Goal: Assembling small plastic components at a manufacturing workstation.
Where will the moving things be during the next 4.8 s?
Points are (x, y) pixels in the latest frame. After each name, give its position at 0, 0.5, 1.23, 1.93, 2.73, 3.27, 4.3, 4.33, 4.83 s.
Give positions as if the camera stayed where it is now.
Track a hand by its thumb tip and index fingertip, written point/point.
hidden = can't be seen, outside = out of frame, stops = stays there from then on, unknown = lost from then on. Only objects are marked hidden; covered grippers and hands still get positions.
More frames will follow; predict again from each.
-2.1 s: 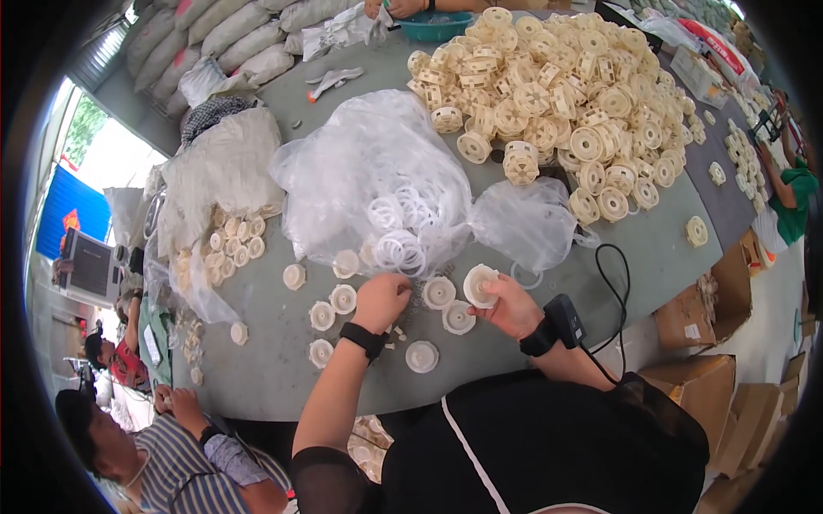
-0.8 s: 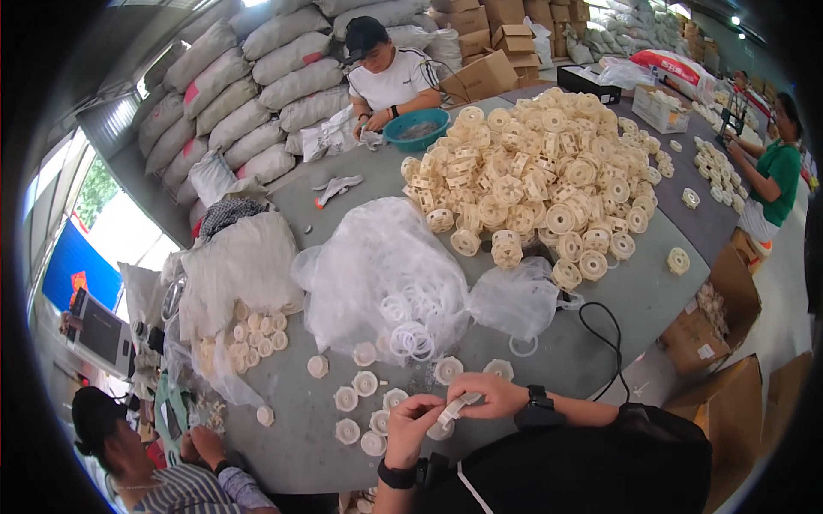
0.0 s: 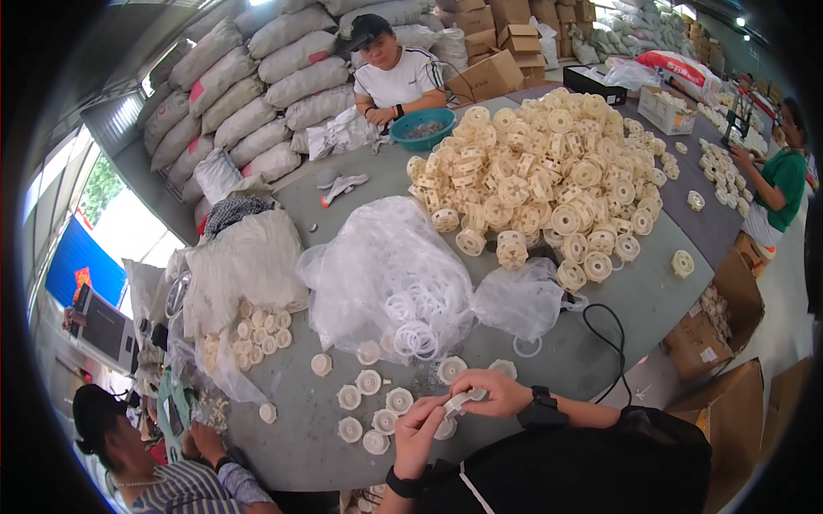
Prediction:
cream octagonal plastic disc: (458, 402) (457, 404) (454, 402) (468, 391) (458, 397) (452, 397) (447, 416) stops
left hand: (441, 410)/(448, 398) (441, 413)/(447, 407) (439, 407)/(445, 399) (454, 406)/(456, 398) (451, 404)/(452, 398) (451, 409)/(448, 398) (441, 446)/(432, 431) (436, 451)/(428, 439) (436, 468)/(430, 458)
right hand: (463, 409)/(455, 397) (463, 411)/(456, 400) (460, 409)/(453, 397) (471, 398)/(466, 388) (464, 402)/(458, 389) (474, 381)/(471, 379) (499, 363)/(494, 366) (505, 358)/(499, 360) (521, 366)/(512, 363)

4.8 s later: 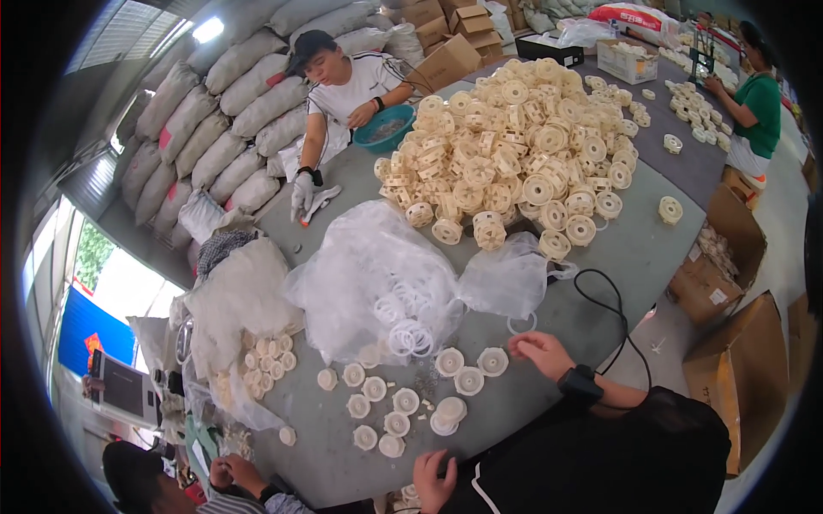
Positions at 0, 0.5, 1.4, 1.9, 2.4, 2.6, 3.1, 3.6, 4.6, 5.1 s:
left hand: (454, 462)/(446, 454) (430, 462)/(427, 465) (429, 460)/(428, 466) (435, 463)/(431, 470) (430, 451)/(429, 462) (434, 453)/(433, 463) (422, 456)/(422, 468) stops
right hand: (520, 346)/(511, 345) (575, 352)/(571, 354) (576, 357)/(581, 361) (583, 354)/(587, 356) (595, 336)/(594, 338) (600, 336)/(600, 336) (572, 350)/(576, 354) (578, 351)/(582, 356) (575, 348)/(579, 350) (571, 351)/(572, 353)

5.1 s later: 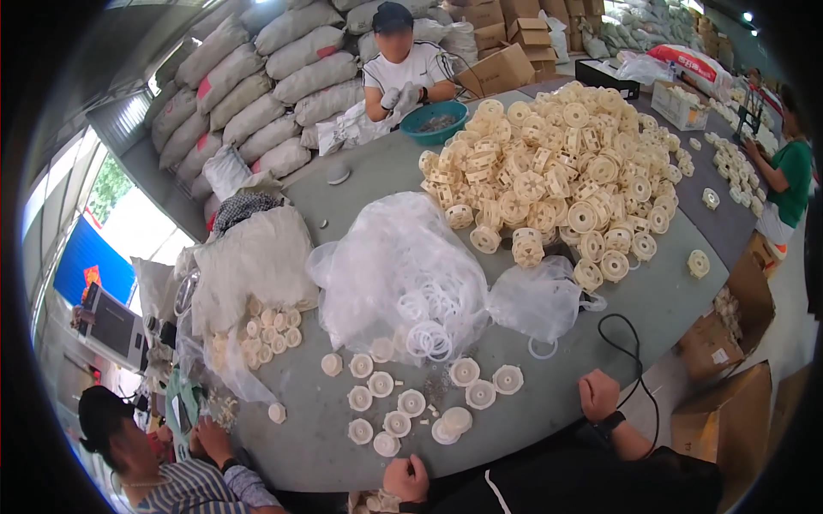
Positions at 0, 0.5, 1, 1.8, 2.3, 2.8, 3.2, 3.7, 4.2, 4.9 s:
cream octagonal plastic disc: (332, 364) (332, 364) (332, 364) (332, 364) (334, 368) (395, 406) (502, 426) (500, 418) stops
left hand: (413, 457)/(413, 469) (419, 457)/(419, 469) (424, 452)/(420, 462) (372, 443)/(372, 450) (333, 375)/(327, 358) (375, 407)/(401, 397) (492, 441)/(493, 428) (494, 449)/(497, 439) (495, 451)/(495, 442) (496, 447)/(495, 431)
right hand: (584, 381)/(584, 384) (590, 383)/(591, 387) (595, 377)/(595, 384) (593, 379)/(592, 386) (588, 385)/(590, 389) (589, 380)/(587, 386) (528, 399)/(521, 406) (521, 383)/(520, 378) (497, 384)/(495, 376) (499, 380)/(501, 370)

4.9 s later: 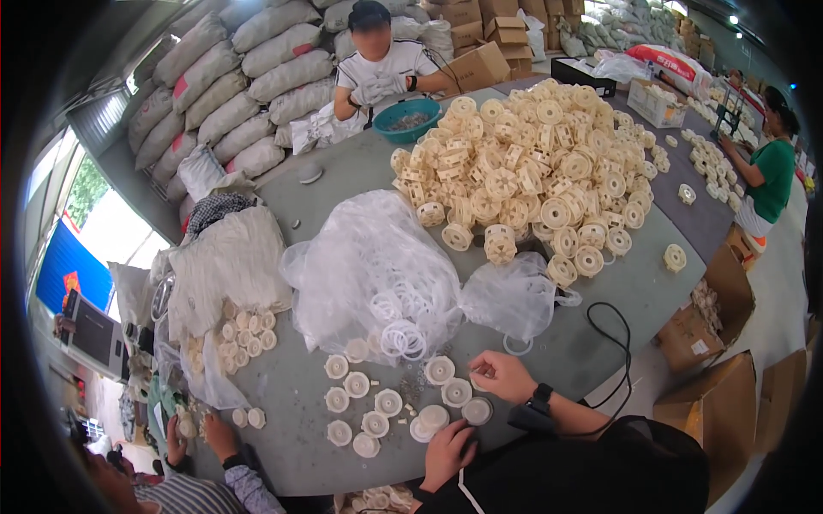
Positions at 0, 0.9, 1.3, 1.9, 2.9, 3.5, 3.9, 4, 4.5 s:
small cream plastic peg: (374, 383) (374, 383) (374, 383) (374, 383) (374, 383) (374, 383) (380, 379) (382, 377) (389, 372)
left hand: (475, 443)/(473, 428) (459, 426)/(450, 413) (465, 419)/(457, 414) (445, 416)/(450, 417) (433, 419)/(426, 411) (422, 444)/(415, 445) (423, 450)/(416, 453) (419, 446)/(411, 445) (411, 441)/(403, 434)
right hand: (473, 376)/(475, 367) (463, 391)/(460, 381) (458, 409)/(456, 401) (456, 416)/(453, 410) (471, 368)/(467, 360) (404, 381)/(400, 375) (383, 382)/(388, 374) (387, 377)/(391, 372) (394, 371)/(394, 369)

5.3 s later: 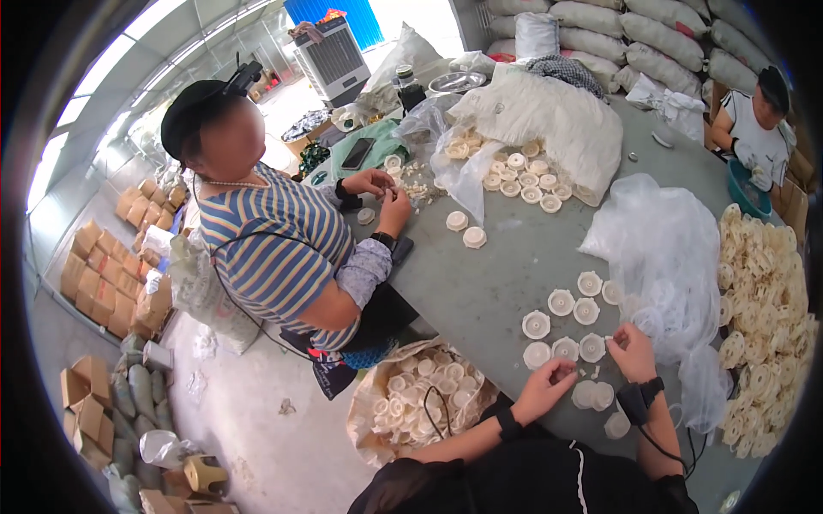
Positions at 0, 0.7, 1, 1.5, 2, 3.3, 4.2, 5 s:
small cream plastic peg: (608, 338) (608, 380) (601, 384) (605, 386) (597, 389) (657, 419) (662, 410) (662, 413)
left hand: (574, 378)/(575, 367) (589, 388)/(591, 376) (587, 390)/(590, 376) (583, 388)/(590, 377) (584, 391)/(593, 379) (602, 436)/(625, 419) (595, 311)/(598, 300) (565, 422)/(565, 418)
right hand: (609, 342)/(617, 339) (605, 384)/(609, 381) (600, 388)/(604, 389) (611, 386)/(604, 395) (605, 389)/(594, 401) (657, 423)/(654, 414) (659, 414)/(661, 408) (660, 418)/(664, 411)

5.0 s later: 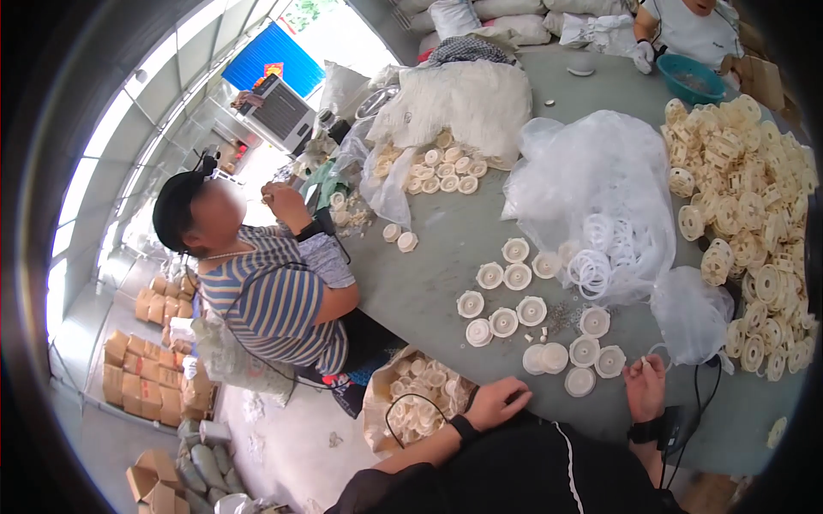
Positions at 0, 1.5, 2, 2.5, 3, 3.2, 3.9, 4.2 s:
small cream plastic peg: (644, 360) (626, 396) (628, 391) (624, 392) (615, 389) (614, 389) (620, 391) (621, 395)
left hand: (529, 391)/(529, 387) (475, 340)/(467, 328) (461, 337)/(461, 333) (490, 365)/(492, 356) (533, 400)/(539, 390) (533, 399)/(537, 389) (540, 276)/(549, 260) (551, 274)/(557, 262)
right hand: (647, 366)/(650, 357) (631, 400)/(633, 395) (630, 397)/(633, 392) (626, 397)/(628, 396) (617, 394)/(619, 392) (616, 396)/(618, 395) (621, 397)/(624, 396) (622, 400)/(625, 398)

